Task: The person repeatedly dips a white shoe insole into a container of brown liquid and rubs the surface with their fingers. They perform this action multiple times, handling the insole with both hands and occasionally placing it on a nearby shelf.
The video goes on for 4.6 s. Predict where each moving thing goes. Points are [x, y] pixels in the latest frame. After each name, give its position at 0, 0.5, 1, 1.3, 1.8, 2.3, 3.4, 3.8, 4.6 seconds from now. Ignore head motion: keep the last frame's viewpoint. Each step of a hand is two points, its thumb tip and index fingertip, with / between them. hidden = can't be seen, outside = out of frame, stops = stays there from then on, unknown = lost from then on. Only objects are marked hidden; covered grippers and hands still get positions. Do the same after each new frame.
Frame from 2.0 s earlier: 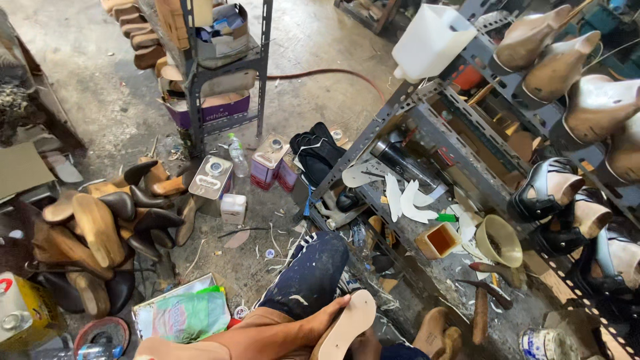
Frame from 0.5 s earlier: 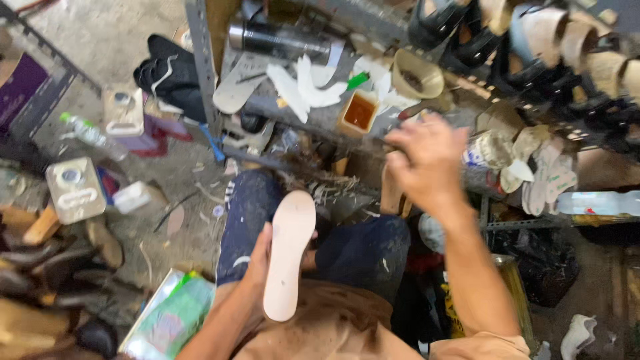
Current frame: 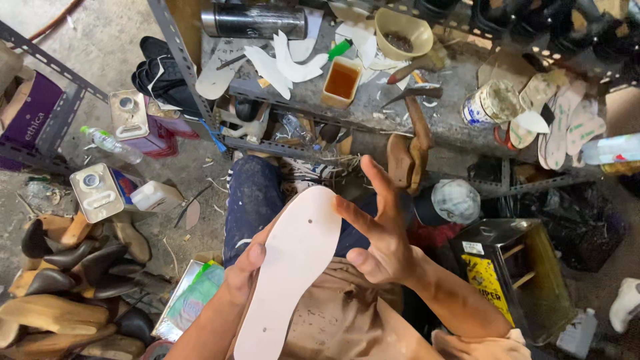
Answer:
wooden shoe last with white insole: [288, 272] [301, 286] [304, 271] [301, 266] [295, 240] [297, 233] [240, 210] [249, 218] [259, 228]
left hand: [260, 252]/[305, 209] [273, 274]/[314, 229] [272, 243]/[299, 223] [270, 245]/[300, 227] [269, 203]/[310, 206] [266, 200]/[312, 196] [268, 234]/[215, 204] [272, 243]/[228, 210] [273, 269]/[229, 222]
right hand: [353, 255]/[337, 204] [373, 272]/[349, 233] [357, 278]/[328, 239] [349, 290]/[329, 260] [322, 308]/[298, 261] [324, 278]/[292, 255] [339, 108]/[350, 79] [356, 128]/[357, 113] [307, 202]/[297, 184]

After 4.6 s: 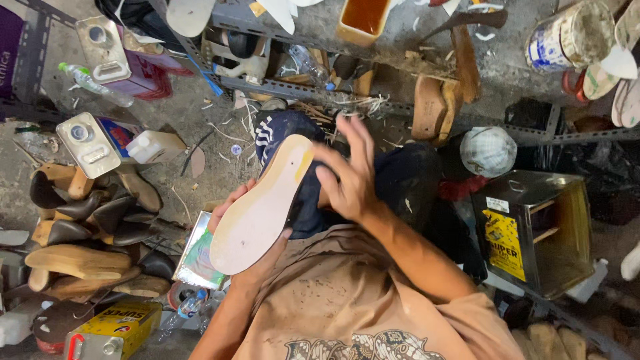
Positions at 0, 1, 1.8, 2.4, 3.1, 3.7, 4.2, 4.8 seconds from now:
wooden shoe last with white insole: [262, 206] [277, 202] [297, 201] [270, 193] outside outside hidden hidden
left hand: [281, 250]/[227, 201] [317, 231]/[249, 201] [316, 243]/[274, 211] [299, 225]/[250, 190] [344, 153]/[343, 122] unknown
right hand: [317, 177]/[306, 154] [312, 218]/[288, 194] [315, 285]/[287, 247] [374, 233]/[404, 191] outside outside unknown

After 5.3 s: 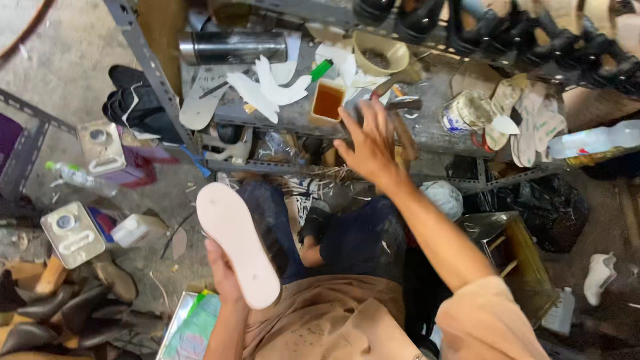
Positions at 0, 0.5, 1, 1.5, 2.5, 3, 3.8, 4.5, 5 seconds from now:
yellowish wooden shoe last with white insole: [238, 245] [236, 273] [268, 278] [303, 313] [312, 286] [305, 274] [273, 238] [249, 256] [254, 255]
left hand: [210, 249]/[227, 227] [208, 269]/[223, 278] [249, 264]/[275, 234] [293, 305]/[319, 266] [304, 267]/[311, 226] [290, 263]/[298, 231] [244, 229]/[266, 213] [274, 264]/[226, 243] [278, 274]/[220, 248]
right hand: [337, 146]/[341, 113] [336, 119]/[342, 102] [409, 186]/[415, 149] [366, 298]/[339, 258] [350, 295]/[330, 259] [354, 309]/[324, 294] [327, 311]/[292, 299] [330, 149]/[335, 113] [340, 120]/[353, 79]

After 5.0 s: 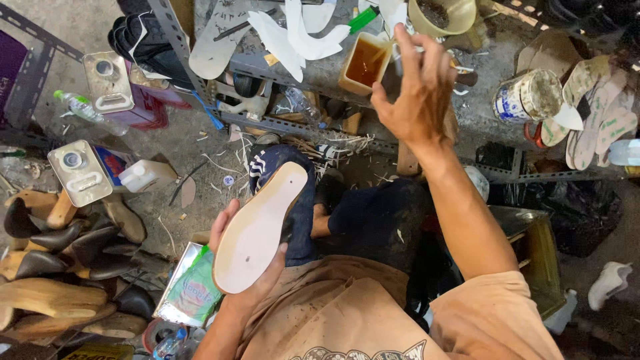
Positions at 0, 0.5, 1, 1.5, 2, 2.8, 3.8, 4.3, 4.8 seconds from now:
yellowish wooden shoe last with white insole: [259, 228] [263, 236] [264, 237] [266, 237] [268, 232] [289, 230] [456, 242] outside outside
left hand: [282, 254]/[223, 219] [291, 263]/[229, 233] [279, 265]/[232, 231] [295, 270]/[233, 237] [302, 262]/[238, 229] [305, 269]/[264, 235] [385, 264]/[374, 175] [325, 172]/[315, 181] [322, 171]/[325, 179]
right hand: [375, 85]/[403, 33] [318, 204]/[314, 172] [322, 209]/[306, 193] [307, 243]/[286, 216] [297, 246]/[273, 226] [305, 318]/[281, 276] [524, 309]/[537, 241] outside outside

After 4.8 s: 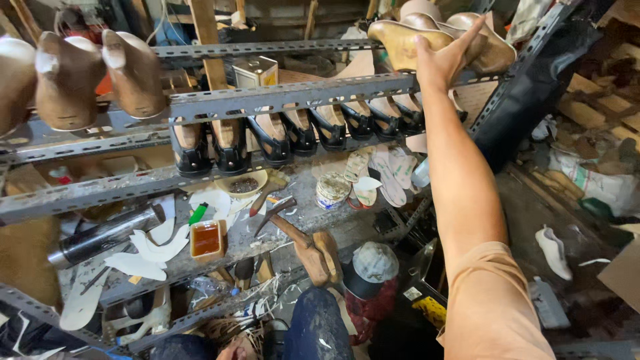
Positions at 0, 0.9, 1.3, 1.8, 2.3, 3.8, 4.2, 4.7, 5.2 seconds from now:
yellowish wooden shoe last with white insole: [410, 45] [383, 48] [383, 48] hidden hidden hidden hidden hidden hidden
brown wooden shoe last with white insole: [134, 74] [155, 55] [224, 191] outside outside outside outside outside outside
left hand: [247, 330]/[255, 334] outside/[239, 345] outside/[129, 336] outside outside outside outside outside outside
right hand: [420, 32]/[498, 5] [164, 53]/[183, 3] [295, 215]/[267, 220] [228, 267]/[223, 236] [214, 250]/[209, 221] outside outside outside outside

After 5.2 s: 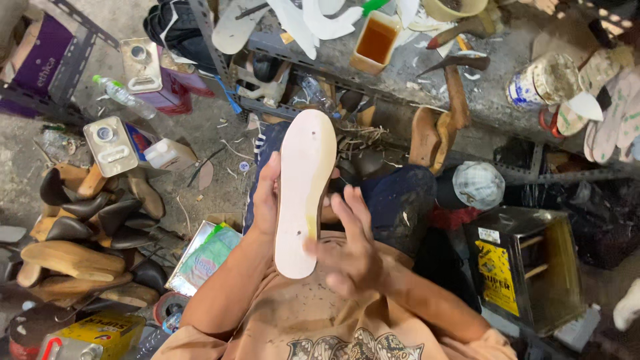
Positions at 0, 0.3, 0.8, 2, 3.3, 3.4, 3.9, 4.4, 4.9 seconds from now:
brown wooden shoe last with white insole: [303, 193] [315, 189] [258, 141] [270, 187] [285, 184] [285, 184] [292, 181] [304, 183] [289, 181]
left hand: [275, 156]/[318, 170] [291, 154]/[343, 158] [230, 156]/[243, 123] [292, 209]/[246, 183] [317, 210]/[264, 180] [315, 211]/[264, 182] [322, 205]/[272, 180] [324, 212]/[282, 185] [319, 205]/[269, 174]
right hand: [335, 290]/[303, 250] [341, 216]/[313, 187] [335, 239]/[310, 211] [315, 207]/[293, 197] [309, 213]/[306, 176] [307, 240]/[298, 205] [313, 225]/[298, 198] [302, 245]/[286, 213] [339, 228]/[338, 201]

